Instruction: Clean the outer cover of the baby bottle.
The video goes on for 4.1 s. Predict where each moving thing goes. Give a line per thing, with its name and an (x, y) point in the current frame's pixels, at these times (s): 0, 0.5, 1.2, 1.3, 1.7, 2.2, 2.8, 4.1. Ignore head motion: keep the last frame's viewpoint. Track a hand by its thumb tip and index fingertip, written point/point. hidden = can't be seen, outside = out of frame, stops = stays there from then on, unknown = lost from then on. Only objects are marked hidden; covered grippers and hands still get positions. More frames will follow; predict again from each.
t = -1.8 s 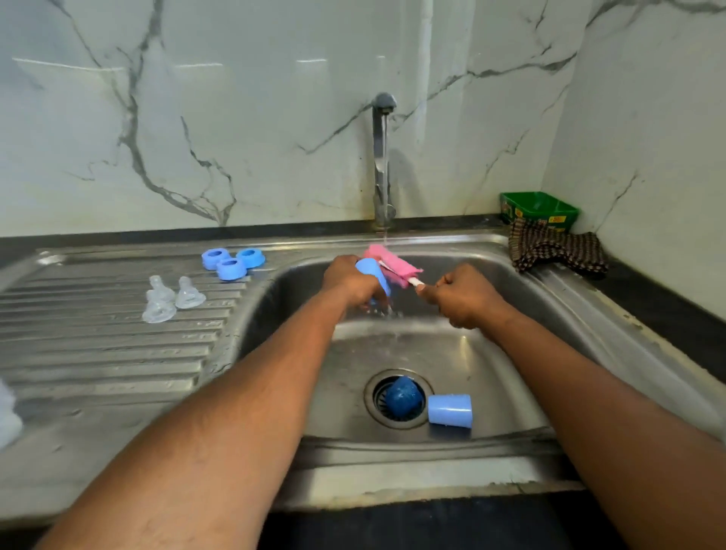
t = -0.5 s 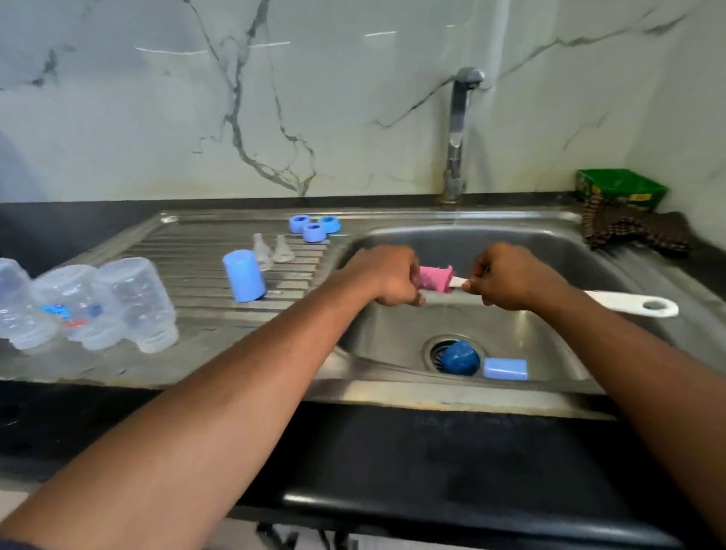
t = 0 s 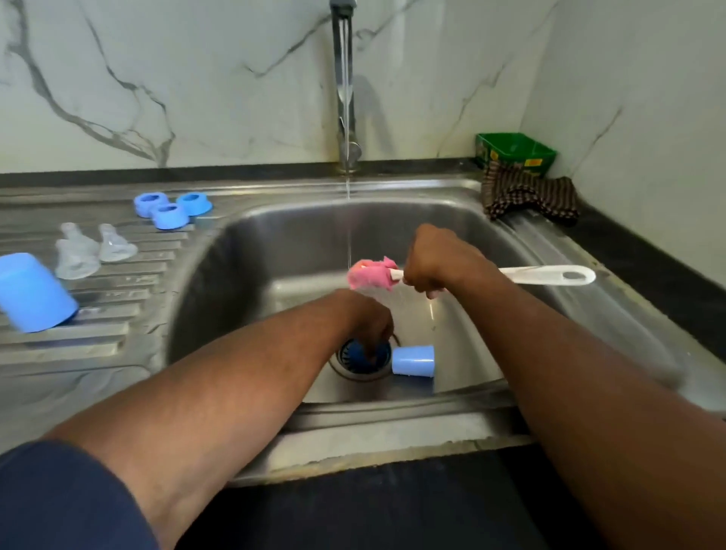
pink sponge bottle brush with white handle: (380, 273) (402, 160) (408, 150) (396, 149) (383, 175) (364, 180) (420, 202) (347, 201)
dark blue domed bottle cover: (363, 354) (364, 192) (354, 178) (352, 177) (353, 183) (345, 165) (397, 168) (316, 219)
left hand: (372, 358)/(377, 338) (353, 181)/(355, 194) (347, 163)/(351, 176) (348, 161)/(349, 172) (359, 158)/(369, 170) (340, 151)/(355, 172) (392, 169)/(396, 165) (306, 213)/(320, 219)
right hand: (413, 274)/(417, 273) (427, 187)/(425, 175) (414, 176)/(422, 171) (397, 169)/(414, 154) (376, 191)/(374, 149) (368, 181)/(349, 143) (418, 198)/(405, 168) (310, 248)/(320, 191)

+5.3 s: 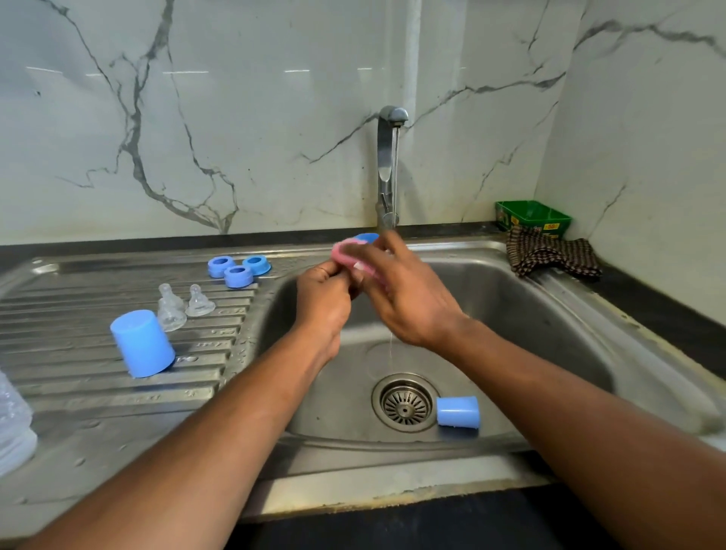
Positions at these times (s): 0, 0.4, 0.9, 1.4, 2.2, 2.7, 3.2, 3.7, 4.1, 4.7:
pink sponge bottle brush with white handle: (358, 262) (379, 246) (367, 245) (364, 262) (392, 260) (396, 255) (380, 267) (383, 244) (385, 240) (378, 248)
dark blue domed bottle cover: (365, 240) (355, 254) (341, 240) (337, 233) (352, 252) (345, 244) (334, 268) (353, 256) (354, 248) (347, 245)
left hand: (357, 269)/(367, 255) (350, 256)/(362, 250) (328, 241)/(338, 244) (317, 243)/(336, 245) (332, 243)/(348, 249) (327, 244)/(344, 246) (336, 250)/(345, 253) (342, 233)/(372, 251) (338, 228)/(371, 245) (338, 223)/(367, 233)
right hand: (357, 267)/(338, 244) (373, 255)/(356, 221) (370, 257)/(356, 232) (363, 264)/(349, 256) (390, 253)/(380, 253) (382, 250)/(376, 238) (367, 265)/(360, 248) (374, 245)/(370, 215) (374, 241)/(370, 207) (364, 251)/(366, 214)

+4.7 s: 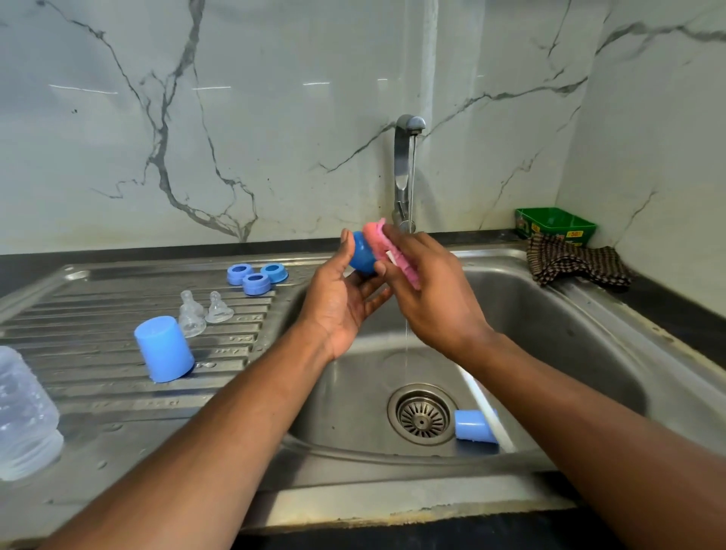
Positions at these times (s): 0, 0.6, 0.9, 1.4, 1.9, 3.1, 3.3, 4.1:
pink sponge bottle brush with white handle: (394, 256) (407, 247) (407, 248) (382, 250) (400, 243) (413, 233) (413, 232) (381, 235)
dark blue domed bottle cover: (363, 253) (373, 244) (371, 252) (359, 251) (369, 249) (386, 253) (387, 262) (351, 238)
left hand: (354, 231)/(383, 242) (374, 233)/(381, 238) (378, 252)/(377, 248) (355, 230)/(376, 240) (362, 235)/(378, 237) (378, 246)/(397, 243) (386, 263)/(399, 259) (366, 242)/(383, 241)
right hand: (380, 259)/(382, 222) (393, 248)/(399, 211) (393, 249)/(393, 211) (375, 253)/(371, 219) (393, 244)/(390, 212) (406, 233)/(400, 207) (404, 230)/(399, 207) (376, 238)/(365, 207)

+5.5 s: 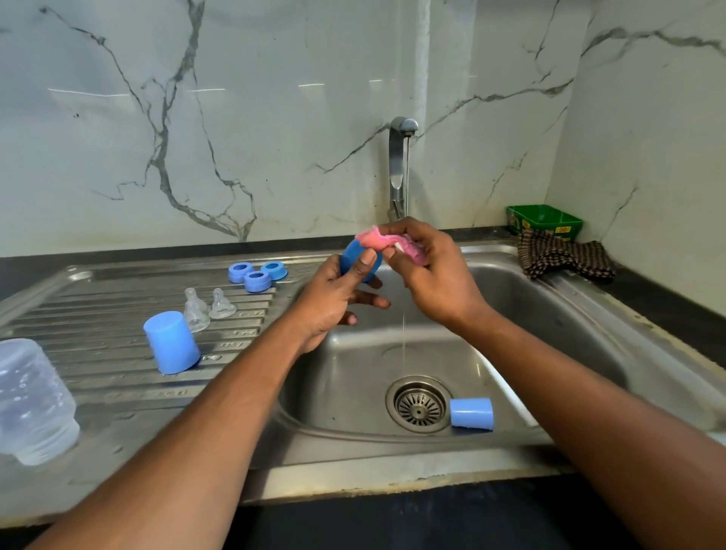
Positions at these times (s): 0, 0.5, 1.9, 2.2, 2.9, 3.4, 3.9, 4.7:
pink sponge bottle brush with white handle: (399, 245) (415, 270) (412, 268) (408, 252) (409, 267) (400, 268) (397, 281) (393, 283)
dark blue domed bottle cover: (358, 259) (375, 257) (391, 248) (388, 241) (378, 255) (368, 265) (362, 280) (361, 283)
left hand: (374, 249)/(374, 260) (388, 239)/(377, 252) (403, 244)/(399, 232) (398, 229)/(400, 234) (351, 214)/(372, 238) (369, 272)/(363, 246) (370, 253)/(362, 274) (372, 263)/(367, 270)
right hand: (382, 245)/(374, 234) (397, 256)/(392, 241) (409, 249)/(414, 274) (402, 244)/(409, 269) (386, 255)/(398, 277) (383, 287)/(386, 286) (379, 296)/(378, 289) (377, 295)/(376, 299)

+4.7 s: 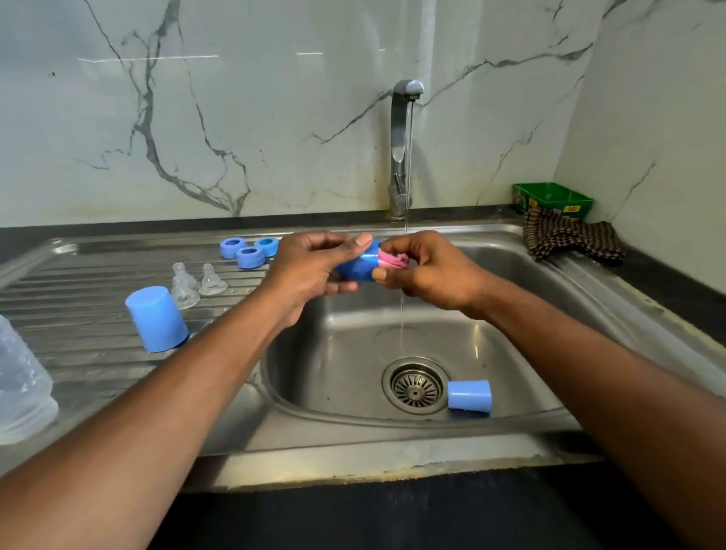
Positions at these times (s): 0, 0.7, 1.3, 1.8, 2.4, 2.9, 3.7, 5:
pink sponge bottle brush with white handle: (392, 261) (407, 244) (398, 252) (399, 252) (382, 233) (386, 237) (450, 237) (425, 291)
dark blue domed bottle cover: (358, 261) (374, 237) (365, 244) (377, 229) (352, 233) (359, 238) (393, 228) (409, 236)
left hand: (370, 239)/(365, 247) (362, 223)/(372, 254) (378, 246)/(371, 233) (385, 218)/(369, 215) (348, 200)/(357, 233) (356, 212)/(376, 242) (400, 226)/(384, 213) (423, 241)/(404, 213)
right hand: (375, 274)/(374, 277) (380, 258)/(379, 251) (373, 269)/(369, 262) (384, 231)/(389, 251) (385, 239)/(372, 223) (376, 237)/(377, 233) (450, 246)/(464, 224) (435, 289)/(428, 288)

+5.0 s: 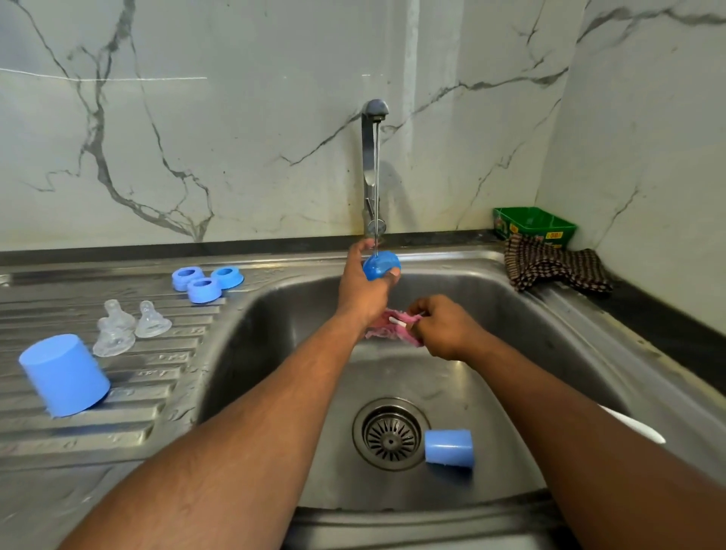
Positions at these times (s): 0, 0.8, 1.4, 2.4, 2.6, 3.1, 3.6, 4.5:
pink sponge bottle brush with white handle: (399, 327) (403, 328) (414, 326) (395, 316) (368, 329) (229, 300) (258, 304) (428, 332)
dark blue domed bottle cover: (381, 265) (366, 291) (370, 297) (360, 270) (301, 259) (135, 257) (130, 295) (132, 281)
left hand: (396, 271)/(375, 240) (389, 296)/(355, 267) (365, 270)/(383, 296) (382, 272)/(355, 264) (325, 281)/(297, 243) (151, 272)/(134, 237) (154, 293)/(125, 267) (442, 454)/(426, 412)
right hand: (409, 325)/(403, 322) (412, 327)/(403, 323) (424, 329)/(424, 322) (399, 328)/(407, 313) (373, 344)/(375, 324) (240, 316)/(234, 287) (265, 320)/(260, 293) (436, 341)/(432, 321)

